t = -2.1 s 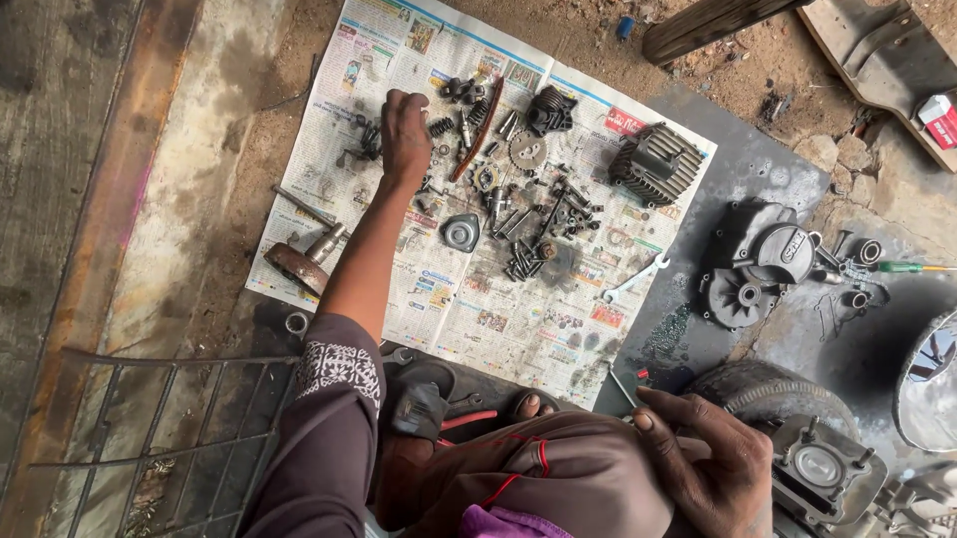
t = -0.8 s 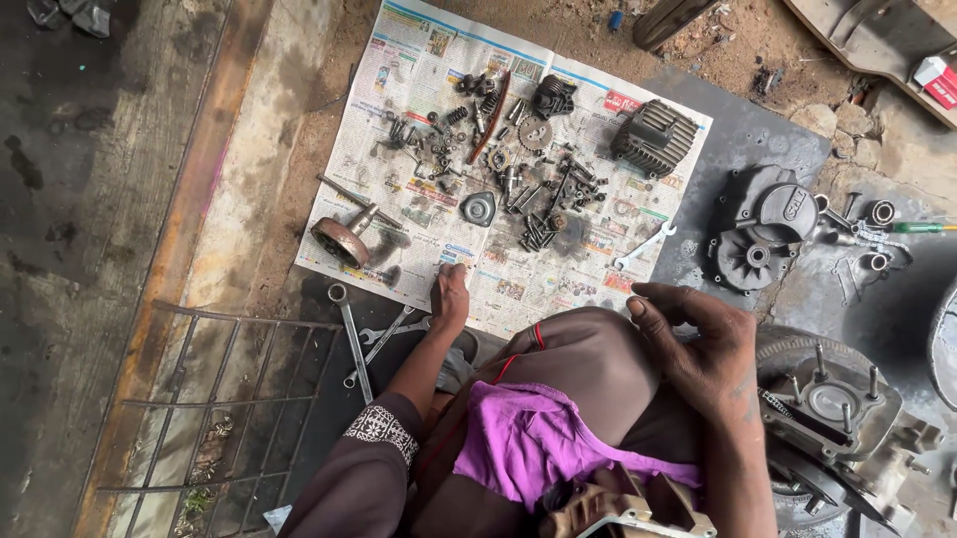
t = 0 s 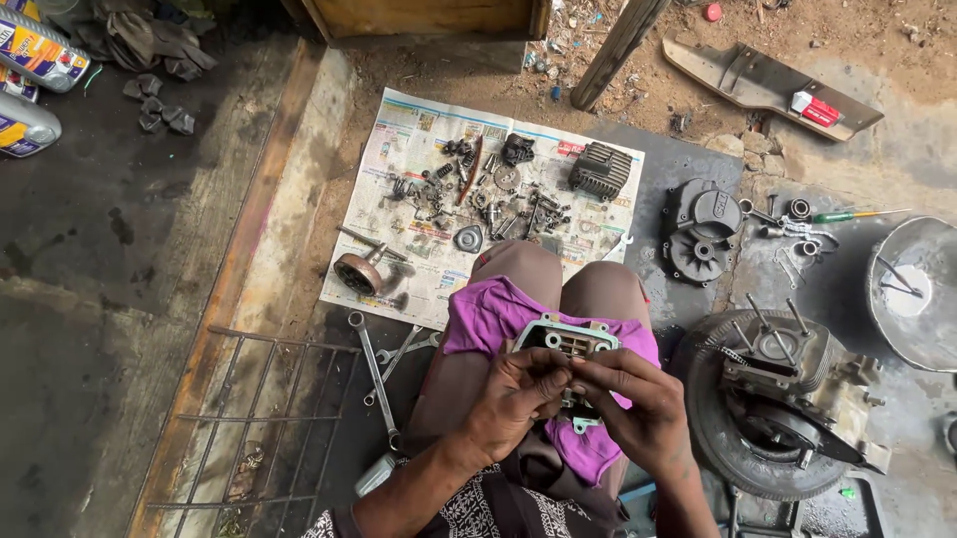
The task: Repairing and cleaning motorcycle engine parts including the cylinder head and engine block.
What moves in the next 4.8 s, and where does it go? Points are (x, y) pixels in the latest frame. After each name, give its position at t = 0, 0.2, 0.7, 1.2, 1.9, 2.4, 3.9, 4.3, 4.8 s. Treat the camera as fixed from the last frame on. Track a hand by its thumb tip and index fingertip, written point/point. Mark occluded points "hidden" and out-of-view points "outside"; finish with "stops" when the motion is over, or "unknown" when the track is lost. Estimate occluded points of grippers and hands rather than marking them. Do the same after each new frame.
small round valve spring retainer: hidden hidden hidden (674, 420) (604, 423) (576, 411) (572, 403) (575, 409) (576, 418)
left hand: (561, 380)/(569, 373) (566, 401)/(574, 394) (614, 430)/(629, 416) (620, 439)/(632, 432) (578, 423)/(588, 405) (568, 424)/(577, 409) (562, 409)/(580, 385) (563, 413)/(578, 393) (564, 425)/(574, 404)
right hand: (578, 388)/(575, 358) (578, 414)/(578, 383) (628, 421)/(640, 409) (682, 439)/(683, 422) (610, 428)/(608, 414) (580, 428)/(580, 409) (581, 414)/(588, 401) (580, 416)/(585, 404) (577, 420)/(582, 415)

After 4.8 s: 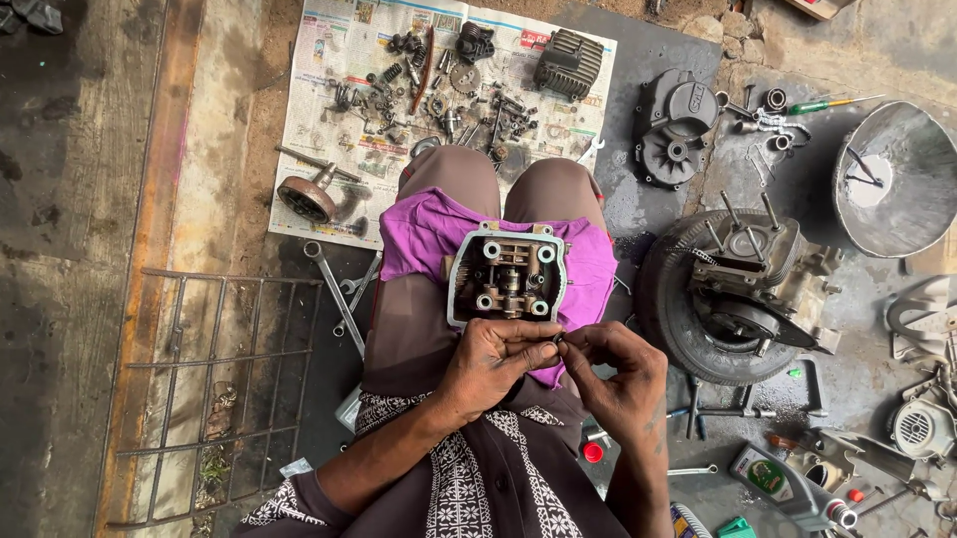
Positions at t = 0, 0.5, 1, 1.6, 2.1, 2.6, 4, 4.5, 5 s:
small round valve spring retainer: (561, 344) (551, 336) (544, 334) (543, 339) (543, 333) (542, 330) (551, 321) stops
left hand: (548, 351)/(558, 328) (540, 342)/(553, 325) (534, 341)/(545, 319) (530, 342)/(543, 321) (529, 342)/(543, 319) (528, 337)/(543, 316) (538, 329)/(553, 310) (539, 329)/(553, 307) (544, 328)/(558, 303)
right hand: (562, 346)/(567, 340) (591, 342)/(587, 324) (573, 344)/(575, 327) (555, 346)/(554, 334) (578, 339)/(578, 323) (580, 337)/(576, 321) (573, 334)/(576, 318) (569, 330)/(575, 315) (560, 327)/(597, 304)

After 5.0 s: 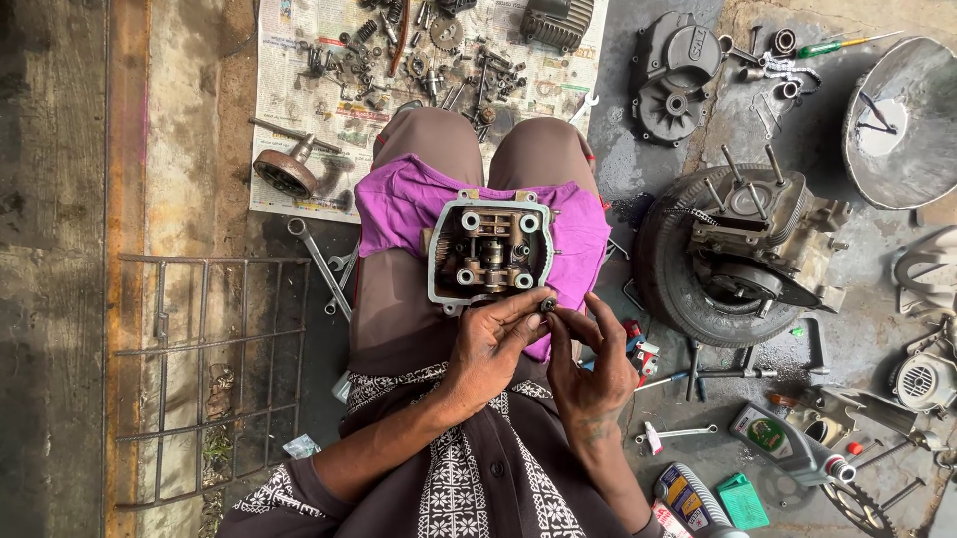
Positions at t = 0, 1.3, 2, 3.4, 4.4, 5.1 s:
metal cylinder head with pale green gasket: (489, 251) (489, 251) (489, 251) (589, 273) (574, 268) (519, 279)
small round valve spring retainer: (547, 306) (549, 306) (553, 312) (383, 198) (382, 192) (366, 179)
left hand: (537, 318)/(551, 291) (546, 325)/(558, 295) (540, 321)/(555, 297) (384, 194)/(382, 185) (382, 191)/(377, 183) (339, 205)/(325, 191)
right hand: (554, 318)/(592, 295) (557, 314)/(572, 298) (573, 326)/(590, 301) (682, 259)/(654, 279) (672, 258)/(646, 284) (589, 319)/(605, 284)

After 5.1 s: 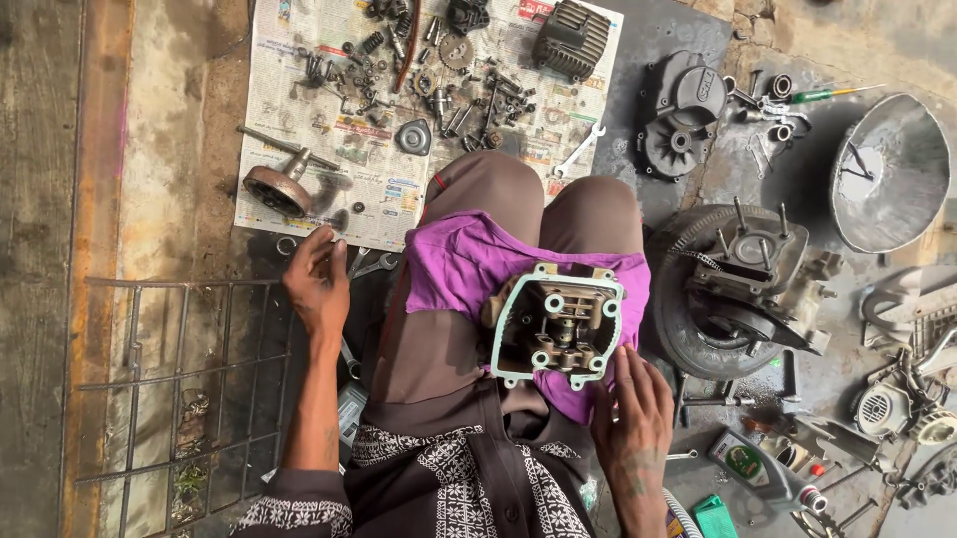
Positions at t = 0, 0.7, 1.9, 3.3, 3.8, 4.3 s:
metal cylinder head with pale green gasket: (556, 326) (556, 326) (527, 325) (627, 379) (625, 378) (587, 339)
purple cloth: (516, 284) (516, 340) (524, 310) (534, 322) stops
left hand: (343, 244)/(328, 229) (421, 322)/(414, 311) (500, 383)/(494, 269) (427, 162)/(424, 155) (472, 124)/(476, 118) (461, 113)/(467, 106)
right hand: (604, 383)/(622, 348) (601, 410)/(603, 397) (531, 369)/(564, 285) (683, 398)/(705, 368) (681, 397)/(699, 376) (586, 366)/(657, 313)

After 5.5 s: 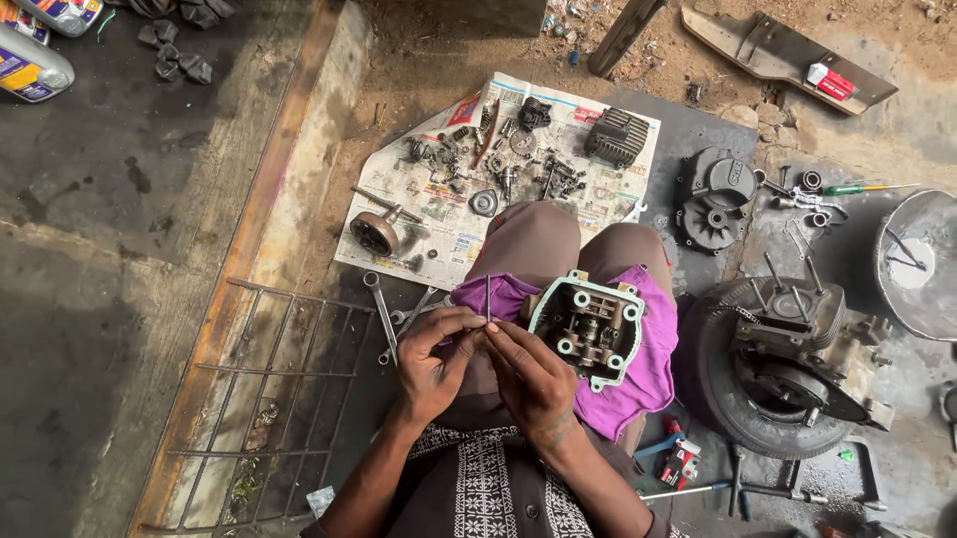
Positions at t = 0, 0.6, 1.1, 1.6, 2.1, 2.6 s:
purple cloth: (583, 332) (567, 337) (569, 337) (569, 340) stops
thin steel engine valve: (487, 300) (500, 323) (503, 309) (506, 310) (476, 315) (578, 401)
left hand: (481, 332)/(479, 318) (454, 319)/(442, 309) (464, 336)/(470, 315) (477, 331)/(479, 322) (472, 324)/(482, 318) (455, 324)/(460, 311)
right hand: (487, 348)/(495, 320) (499, 362)/(490, 342) (494, 345)/(491, 322) (496, 341)/(491, 318) (493, 353)/(489, 341) (598, 442)/(598, 422)

